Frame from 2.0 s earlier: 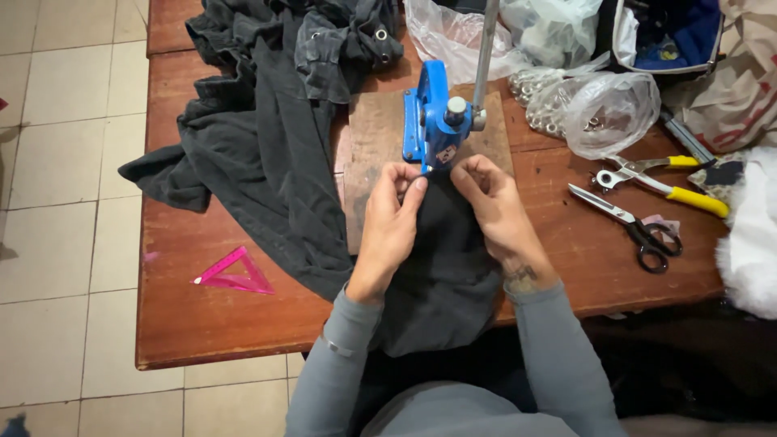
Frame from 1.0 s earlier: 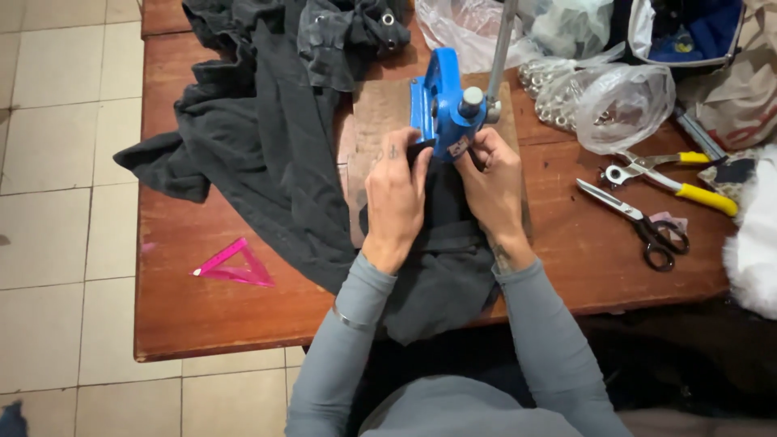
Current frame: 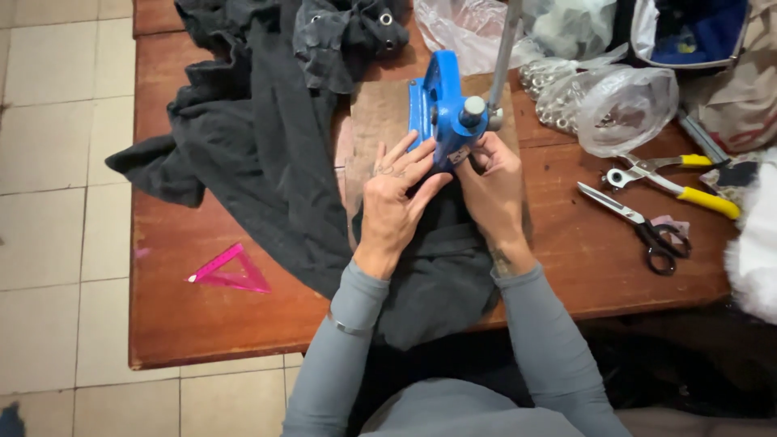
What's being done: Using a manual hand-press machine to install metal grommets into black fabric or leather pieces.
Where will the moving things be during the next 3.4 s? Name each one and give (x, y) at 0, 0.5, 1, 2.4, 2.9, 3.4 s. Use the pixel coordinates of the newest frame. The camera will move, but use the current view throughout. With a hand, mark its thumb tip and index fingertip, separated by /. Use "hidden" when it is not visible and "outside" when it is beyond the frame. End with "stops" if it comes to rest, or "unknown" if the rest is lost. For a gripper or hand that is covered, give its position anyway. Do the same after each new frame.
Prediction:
right hand: (454, 150)/(456, 143) (453, 147)/(455, 138) (487, 121)/(504, 102) (483, 158)/(489, 148) (458, 177)/(460, 163) (447, 176)/(447, 161)

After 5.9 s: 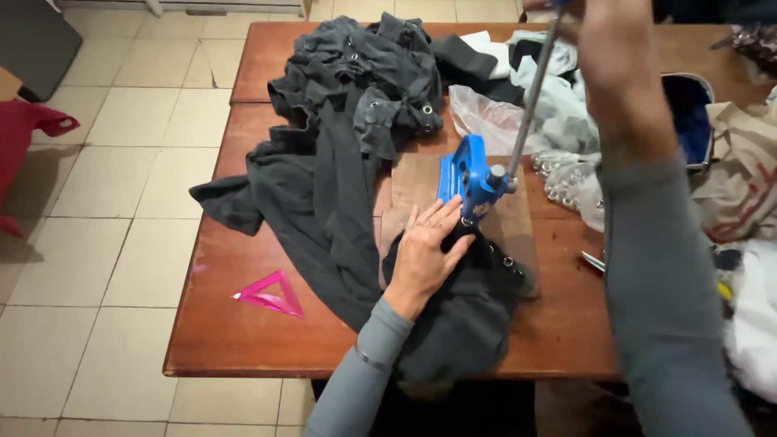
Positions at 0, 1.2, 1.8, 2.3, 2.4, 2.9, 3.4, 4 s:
black fabric garment with grommets: (461, 310) (457, 310) (448, 343) (489, 362) (488, 369) (466, 339) (464, 332) (458, 335)
metal lever of the blue hand press: (535, 87) (542, 113) stops
small silver grommet ring: (467, 222) (467, 222) (513, 285) (555, 343) (566, 361) (483, 282) stops
left hand: (469, 243)/(464, 208) (434, 244)/(422, 228) (456, 292)/(456, 274) (446, 346)/(437, 329) (432, 345)/(418, 335) (438, 279)/(408, 247) (443, 275)/(452, 250) (434, 283)/(443, 257)
right hand: outside (657, 308)/(674, 310) (506, 297)/(486, 265) (562, 311)/(558, 310) (556, 318)/(553, 317) (518, 251)/(521, 247) (600, 199)/(608, 198) (488, 230)/(486, 222)

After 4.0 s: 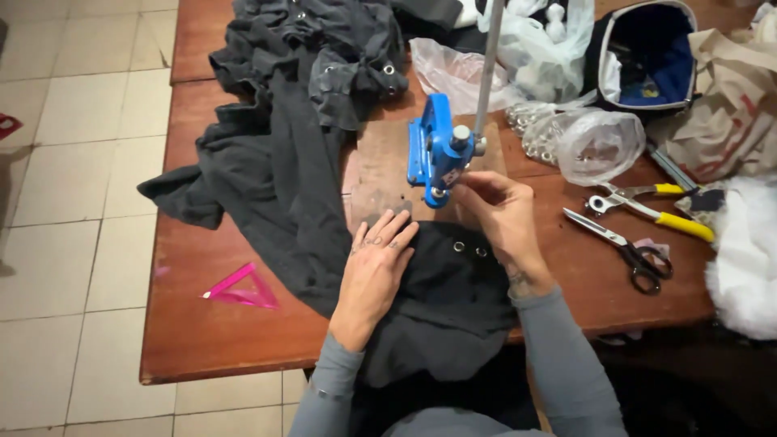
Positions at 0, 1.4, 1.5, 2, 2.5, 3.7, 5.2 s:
black fabric garment with grommets: (439, 303) (440, 284) (437, 278) (436, 277) (436, 278) (436, 278) (430, 280)
left hand: (410, 254)/(415, 226) (419, 193)/(405, 190) (417, 183)/(402, 181) (419, 177)/(406, 167) (438, 195)/(432, 174) (439, 204)/(431, 179) (433, 201)/(428, 179)
right hand: (458, 192)/(455, 184) (454, 189)/(448, 197) (452, 178)/(443, 183) (445, 175)/(439, 171) (444, 176)/(438, 172) (489, 152)/(500, 143) (440, 193)/(440, 182)

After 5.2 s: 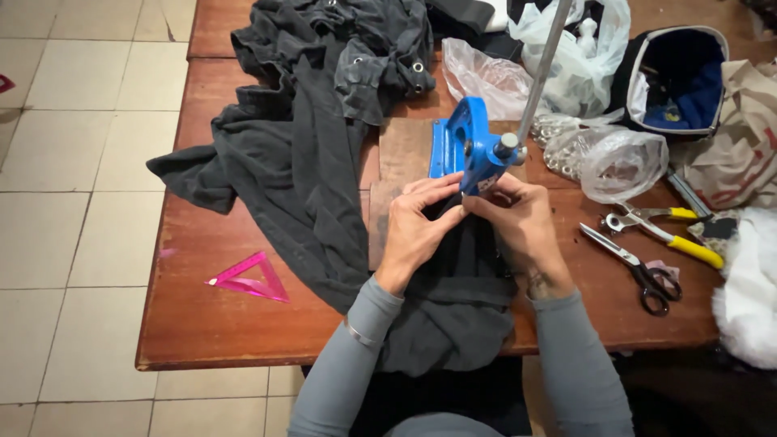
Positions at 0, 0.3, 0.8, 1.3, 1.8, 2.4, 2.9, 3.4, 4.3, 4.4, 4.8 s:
black fabric garment with grommets: (452, 291) (453, 293) (454, 290) (456, 300) (453, 300) (441, 302) (463, 299) (465, 302) (449, 295) (446, 296) (458, 339)
metal lever of the blue hand press: (545, 63) (545, 63) (545, 63) (545, 63) (559, 67) (527, 259) (574, 202) (549, 71) stops
small silver grommet ring: (463, 198) (460, 196) (464, 196) (461, 199) (465, 201) (465, 201) (465, 201) (465, 201) (465, 201) (465, 201) (489, 303)
left hand: (462, 211)/(459, 187) (461, 211)/(459, 186) (460, 211)/(460, 187) (462, 215)/(459, 190) (462, 217)/(458, 191) (464, 223)/(461, 199) (468, 215)/(462, 191) (469, 221)/(457, 175) (439, 204)/(437, 184) (430, 196)/(432, 188) (473, 281)/(478, 273)
right hand: (470, 203)/(471, 191) (466, 201)/(468, 190) (468, 201)/(471, 192) (472, 208)/(472, 191) (675, 13)/(626, 5) (511, 334)/(515, 360) (587, 346)/(562, 318) (526, 173)/(526, 158) (683, 285)/(683, 291) (648, 275)/(673, 268) (506, 273)/(496, 245)

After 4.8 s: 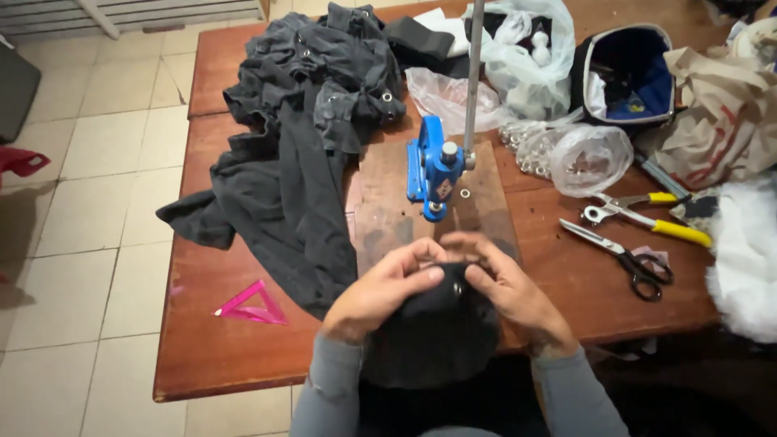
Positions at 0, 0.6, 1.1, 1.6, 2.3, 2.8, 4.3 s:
black fabric garment with grommets: (431, 325) (442, 322) (443, 309) (445, 314) (439, 311) (442, 308) (436, 296)
small silver grommet ring: (458, 289) (484, 264) (441, 258) (441, 258) (441, 258) (441, 258) hidden
left hand: (436, 269)/(442, 262) (399, 276)/(373, 273) (407, 252)/(390, 229) (414, 254)/(403, 230) (417, 247)/(407, 242) (418, 250)/(413, 243) (413, 208)/(411, 210)
right hand: (470, 260)/(460, 236) (497, 246)/(500, 244) (573, 160)/(578, 154) (572, 152)/(580, 145) (436, 207)/(439, 199) (461, 217)/(465, 206) (446, 206)/(445, 211)

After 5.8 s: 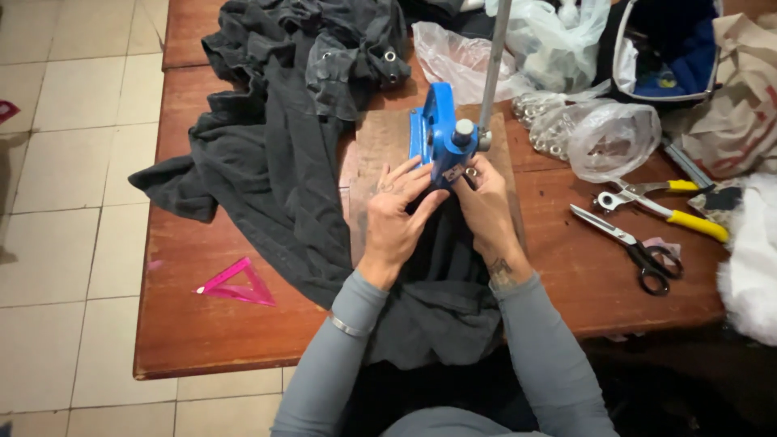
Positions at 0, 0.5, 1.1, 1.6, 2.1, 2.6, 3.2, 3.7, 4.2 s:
metal lever of the blue hand press: (494, 61) (494, 61) (494, 61) (494, 61) (494, 61) (494, 61) (494, 61) (463, 205) (523, 241)
small silver grommet ring: (471, 172) (471, 172) (509, 178) (473, 182) (431, 187) (432, 188) (437, 188) (437, 188) hidden
right hand: (447, 168)/(447, 160) (485, 157)/(497, 146) (508, 177)/(521, 174) (447, 195)/(443, 185) (441, 194)/(448, 185) (437, 192)/(443, 176) (488, 135)/(491, 114) (635, 327)/(620, 305) (506, 355)/(512, 375)

